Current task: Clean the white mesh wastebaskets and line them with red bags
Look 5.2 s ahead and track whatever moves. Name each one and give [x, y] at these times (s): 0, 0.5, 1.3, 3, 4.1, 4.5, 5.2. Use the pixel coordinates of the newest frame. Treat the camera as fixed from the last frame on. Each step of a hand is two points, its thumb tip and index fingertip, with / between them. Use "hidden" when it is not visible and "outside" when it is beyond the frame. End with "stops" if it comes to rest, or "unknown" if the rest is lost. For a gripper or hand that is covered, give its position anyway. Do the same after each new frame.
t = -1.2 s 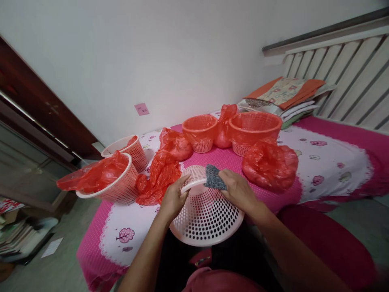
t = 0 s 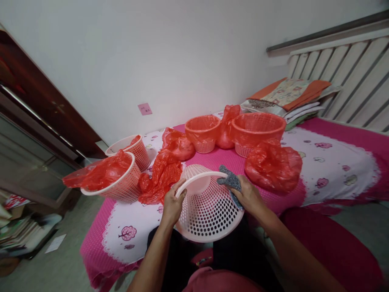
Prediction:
white mesh wastebasket: [205, 203] [205, 198] [206, 203] [198, 189] [201, 192] [200, 185] [200, 191]
gray cleaning cloth: [230, 182] [236, 188] [215, 172] [227, 195] [229, 178] [230, 183] [231, 181]
left hand: [186, 189]/[186, 180] [180, 192]/[179, 186] [181, 191]/[183, 183] [175, 189]/[172, 185] [179, 199]/[177, 192] [184, 197]/[178, 188] [180, 197]/[178, 190]
right hand: [229, 184]/[231, 182] [234, 185]/[234, 181] [220, 179]/[220, 178] [225, 191]/[224, 189] [227, 179]/[230, 178] [229, 181]/[232, 179] [230, 181]/[230, 178]

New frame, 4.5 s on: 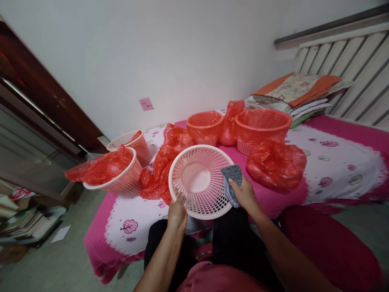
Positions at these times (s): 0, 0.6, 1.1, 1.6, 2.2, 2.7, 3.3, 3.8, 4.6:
white mesh wastebasket: [201, 182] [201, 187] [196, 186] [196, 183] [198, 183] [198, 182] [197, 184] [189, 194] [192, 192]
gray cleaning cloth: [232, 180] [233, 178] [224, 173] [226, 181] [228, 186] [226, 192] [230, 182] [216, 186] [219, 192]
left hand: [185, 193]/[179, 184] [181, 193]/[179, 186] [173, 191]/[173, 188] [175, 193]/[176, 190] [178, 198]/[178, 193] [181, 198]/[181, 194] [212, 220]/[206, 201] [216, 228]/[223, 219] [212, 218]/[217, 218]
right hand: [230, 178]/[233, 176] [231, 179]/[232, 175] [222, 175]/[224, 172] [225, 181]/[227, 179] [225, 186]/[226, 184] [222, 192]/[223, 190] [228, 185]/[230, 182] [217, 198]/[215, 186] [222, 188]/[216, 182]

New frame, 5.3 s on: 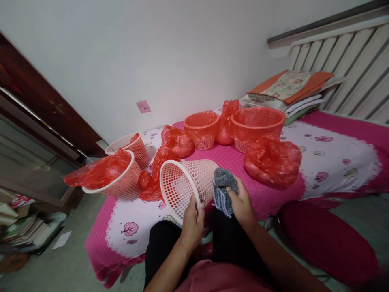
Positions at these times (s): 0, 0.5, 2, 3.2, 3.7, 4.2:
gray cleaning cloth: [224, 187] [227, 194] [195, 175] [222, 178] [205, 192] [202, 183]
left hand: [206, 204]/[202, 193] [194, 198]/[196, 193] [195, 207]/[201, 203] [190, 197]/[196, 195] [186, 186]/[192, 184] [199, 199]/[202, 190]
right hand: [227, 186]/[227, 175] [234, 182]/[227, 186] [196, 175]/[193, 169] [223, 175]/[224, 174] [203, 194]/[203, 185] [203, 188]/[197, 179]

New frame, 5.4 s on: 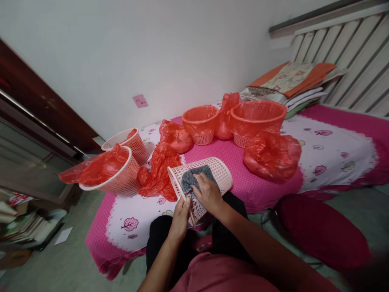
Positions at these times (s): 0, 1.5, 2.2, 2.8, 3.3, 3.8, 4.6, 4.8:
gray cleaning cloth: [196, 178] [224, 187] [206, 189] [201, 185] [200, 185] [201, 184] [217, 165] [222, 168]
left hand: [189, 196]/[193, 189] [192, 198]/[185, 186] [197, 206]/[193, 191] [201, 213]/[199, 201] [179, 188]/[186, 182] [184, 188]/[189, 183] [188, 191]/[191, 188] [193, 193]/[194, 186]
right hand: [193, 184]/[190, 176] [222, 189]/[222, 181] [206, 202]/[197, 191] [198, 197]/[186, 187] [195, 198]/[187, 188] [197, 194]/[191, 184] [219, 166]/[218, 161] [224, 169]/[223, 162]

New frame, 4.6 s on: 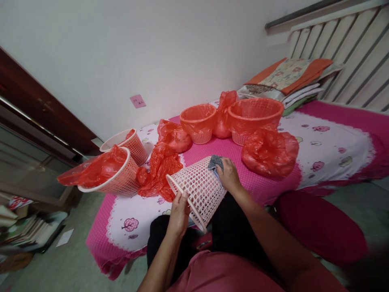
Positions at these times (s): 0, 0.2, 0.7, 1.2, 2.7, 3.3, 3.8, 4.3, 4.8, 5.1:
gray cleaning cloth: [216, 164] [220, 167] [225, 172] [213, 185] [212, 164] [220, 168] [221, 172] [204, 189] [197, 179] [201, 169]
left hand: [187, 190]/[190, 187] [191, 192]/[193, 186] [191, 197]/[194, 188] [196, 202]/[195, 188] [203, 213]/[199, 191] [199, 210]/[197, 191] [197, 204]/[192, 183] [201, 210]/[196, 187] [201, 211]/[195, 188] [204, 212]/[196, 190]
right hand: [217, 165]/[216, 160] [222, 168]/[221, 161] [225, 177]/[225, 166] [213, 198]/[205, 187] [211, 165]/[207, 161] [222, 170]/[221, 162] [221, 181]/[217, 171] [207, 204]/[193, 195] [194, 186]/[181, 181] [199, 172]/[193, 166]

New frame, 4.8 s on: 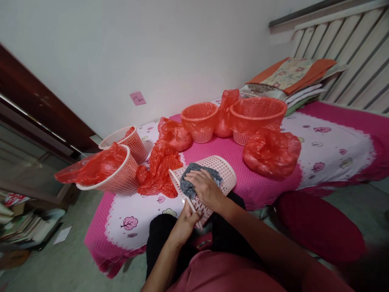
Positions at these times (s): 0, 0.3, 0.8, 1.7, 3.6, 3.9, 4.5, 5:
white mesh wastebasket: [203, 186] [202, 187] [201, 186] [200, 184] [203, 187] [200, 178] [197, 178] [201, 179]
gray cleaning cloth: [198, 178] [202, 168] [219, 163] [222, 170] [213, 163] [224, 164] [218, 166] [197, 180]
right hand: [195, 186]/[182, 180] [200, 171]/[194, 165] [220, 164]/[218, 158] [220, 179]/[215, 170] [217, 165]/[212, 158] [224, 164]/[222, 157] [220, 175]/[214, 165] [198, 192]/[188, 197]

